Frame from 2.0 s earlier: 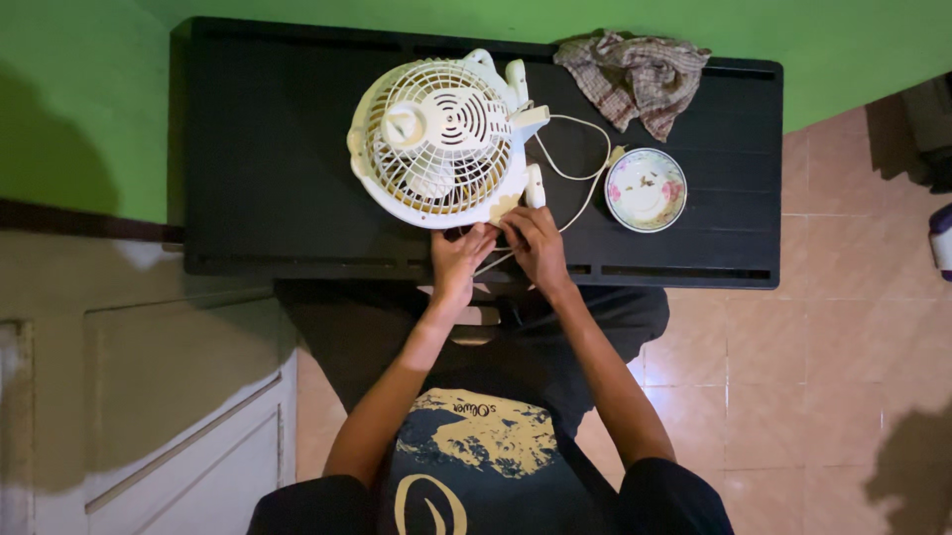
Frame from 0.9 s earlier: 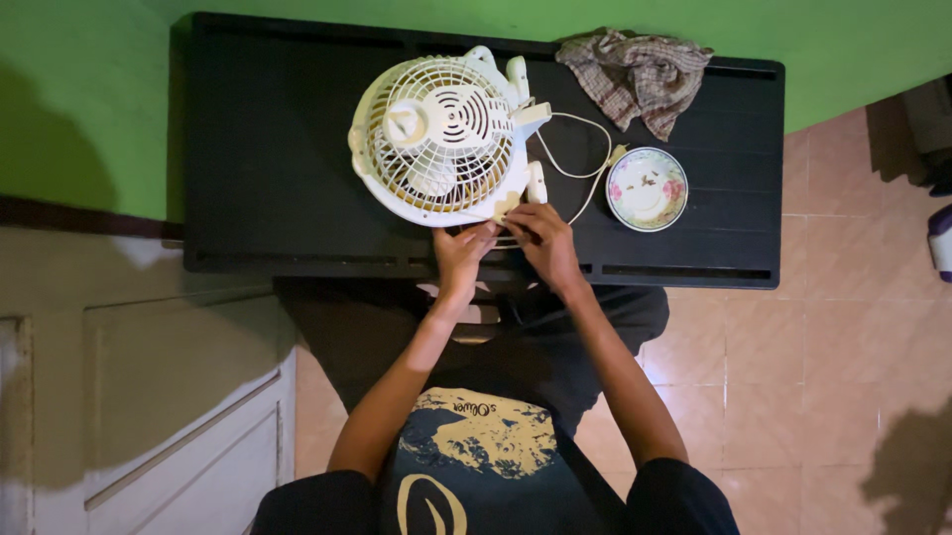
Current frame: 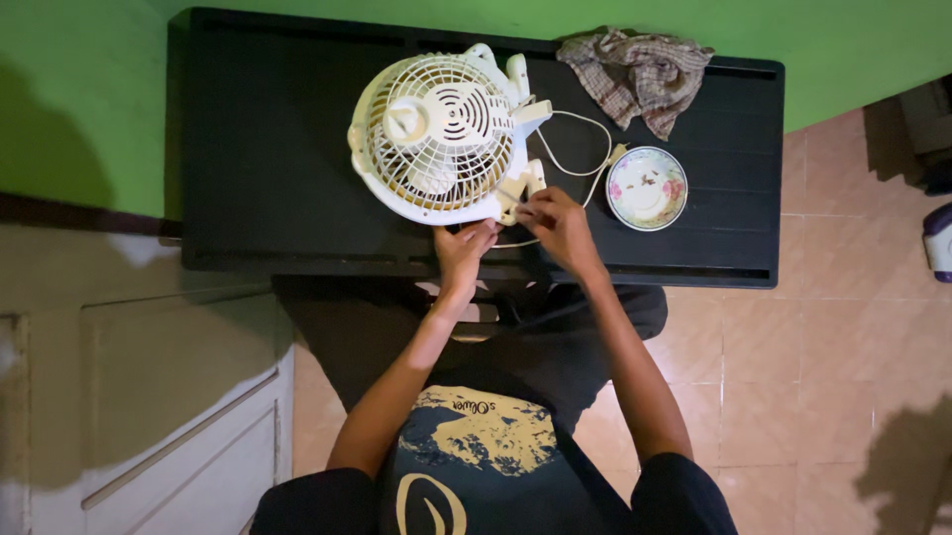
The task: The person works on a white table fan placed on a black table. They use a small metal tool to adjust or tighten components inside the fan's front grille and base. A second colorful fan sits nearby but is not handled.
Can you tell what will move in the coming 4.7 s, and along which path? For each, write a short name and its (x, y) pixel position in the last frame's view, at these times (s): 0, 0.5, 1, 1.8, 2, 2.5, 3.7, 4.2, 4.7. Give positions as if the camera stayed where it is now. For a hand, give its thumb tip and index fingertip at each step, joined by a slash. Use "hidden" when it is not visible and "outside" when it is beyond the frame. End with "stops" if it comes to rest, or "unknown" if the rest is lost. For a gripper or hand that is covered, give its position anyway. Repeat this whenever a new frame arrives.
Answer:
small metal screwdriver: (522, 210) (564, 216) (543, 212) (531, 217) (529, 217) hidden hidden hidden hidden
left hand: (491, 222)/(466, 205) (436, 176)/(425, 168) (507, 152)/(495, 81) (510, 160)/(495, 85) stops
right hand: (522, 217)/(522, 207) (577, 224)/(576, 206) (566, 217)/(562, 212) (566, 222)/(557, 215) (556, 226)/(555, 221) (528, 227)/(529, 223) (521, 214)/(521, 211) (515, 222)/(515, 216) (516, 214)/(516, 208)

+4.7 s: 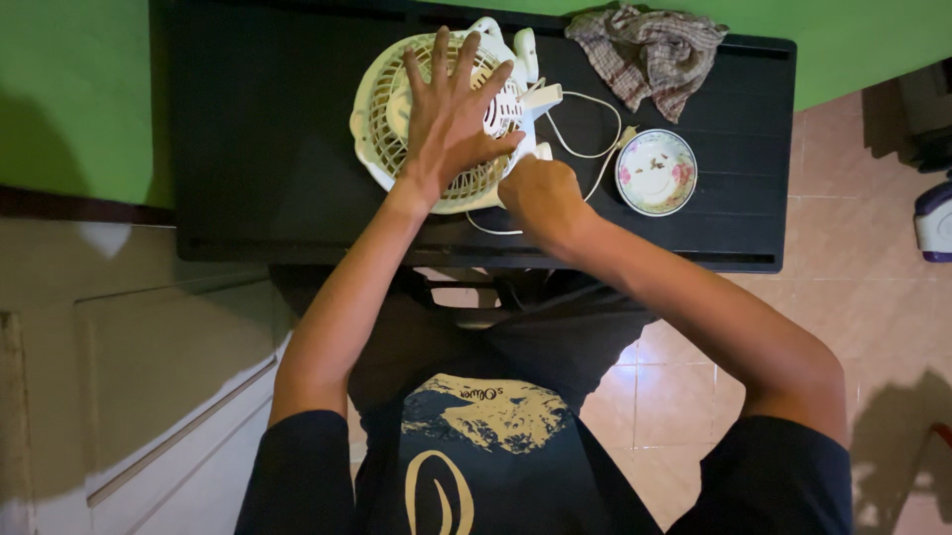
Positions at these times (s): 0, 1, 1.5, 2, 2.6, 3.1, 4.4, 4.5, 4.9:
right hand: (525, 198)/(524, 192) (521, 199)/(523, 196) (524, 199)/(524, 196) (529, 204)/(529, 202) (511, 212)/(530, 208) (518, 215)/(532, 207) (530, 211)/(532, 205) (533, 210)/(531, 207) (525, 213)/(527, 207)

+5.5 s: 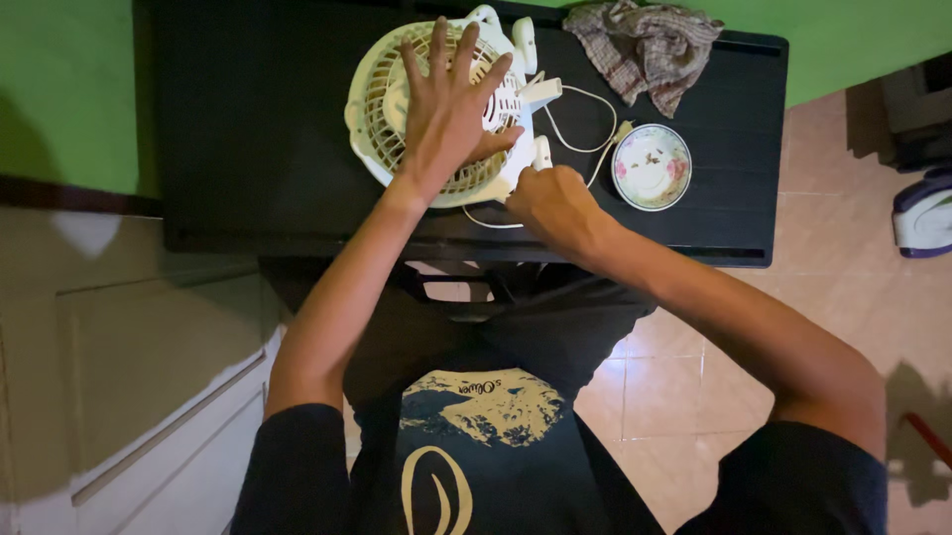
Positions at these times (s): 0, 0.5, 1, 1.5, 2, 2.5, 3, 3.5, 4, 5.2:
right hand: (536, 213)/(533, 210) (507, 213)/(527, 204) (526, 216)/(522, 212) (531, 218)/(532, 216) (536, 220)/(535, 217) (524, 217)/(523, 198) (536, 204)/(534, 200) (538, 220)/(535, 214) (541, 220)/(539, 215) (534, 212)/(531, 207)

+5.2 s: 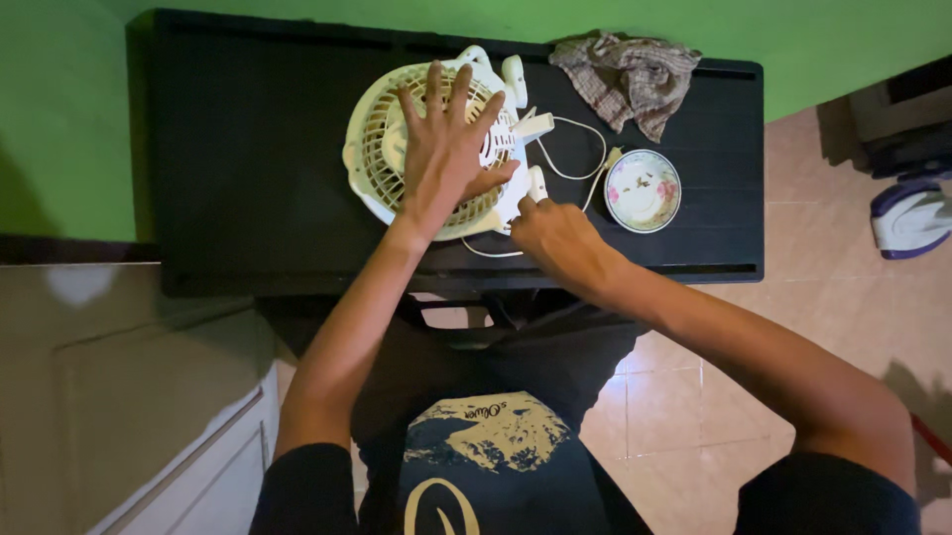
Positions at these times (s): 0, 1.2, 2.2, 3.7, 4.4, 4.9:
right hand: (535, 237)/(531, 232) (526, 251)/(525, 247) (538, 245)/(534, 241) (544, 248)/(546, 243) (540, 256)/(533, 250) (548, 254)/(547, 249)

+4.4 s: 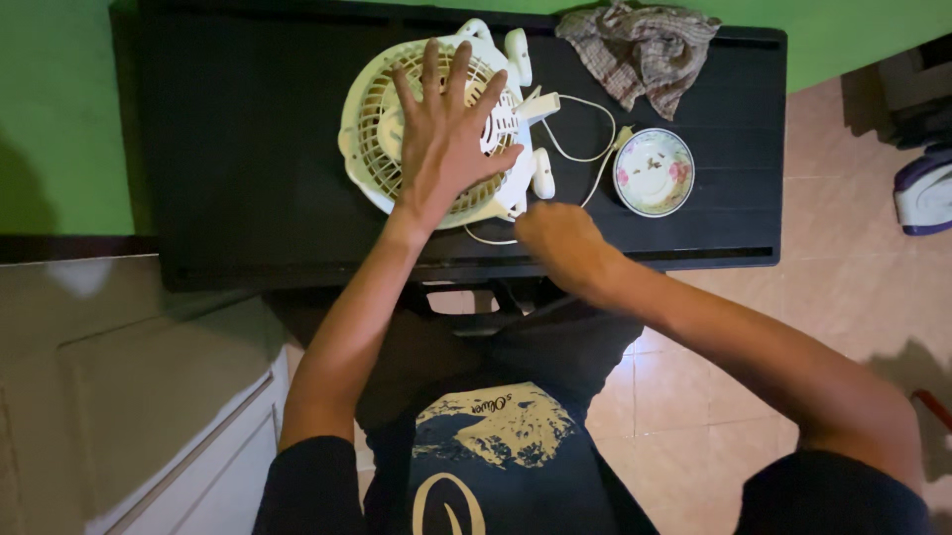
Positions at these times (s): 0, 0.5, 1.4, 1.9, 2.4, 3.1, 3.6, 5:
white table fan: (437, 131) (452, 132) (468, 146) (469, 139) stops
small metal screwdriver: hidden hidden (638, 141) (638, 137) (552, 136) (557, 149) (559, 137) (553, 146)
left hand: (524, 155)/(502, 73) (524, 158)/(510, 77) (493, 98)/(494, 58) (519, 100)/(502, 44) stops
right hand: (546, 247)/(539, 241) (554, 246)/(553, 240) (636, 167)/(643, 168) (624, 169)/(625, 163) (546, 163)/(550, 156) (548, 168)/(561, 157) (548, 175)/(549, 165) (549, 168)/(556, 169)

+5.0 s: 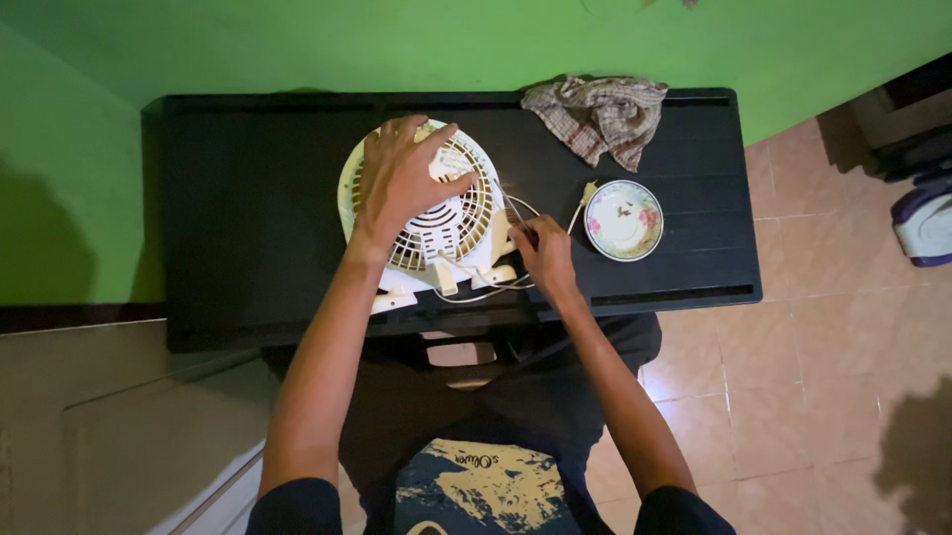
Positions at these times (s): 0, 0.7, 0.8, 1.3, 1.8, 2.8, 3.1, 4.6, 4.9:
small metal screwdriver: (516, 211) (551, 218) (542, 232) (540, 236) (535, 236) (528, 235) hidden hidden hidden
right hand: (514, 232)/(521, 231) (572, 238)/(564, 221) (567, 245)/(559, 230) (571, 246)/(565, 238) (569, 245)/(560, 236) (556, 247)/(556, 243) (523, 238)/(526, 233) (520, 231)/(523, 228) (521, 235)/(525, 236)

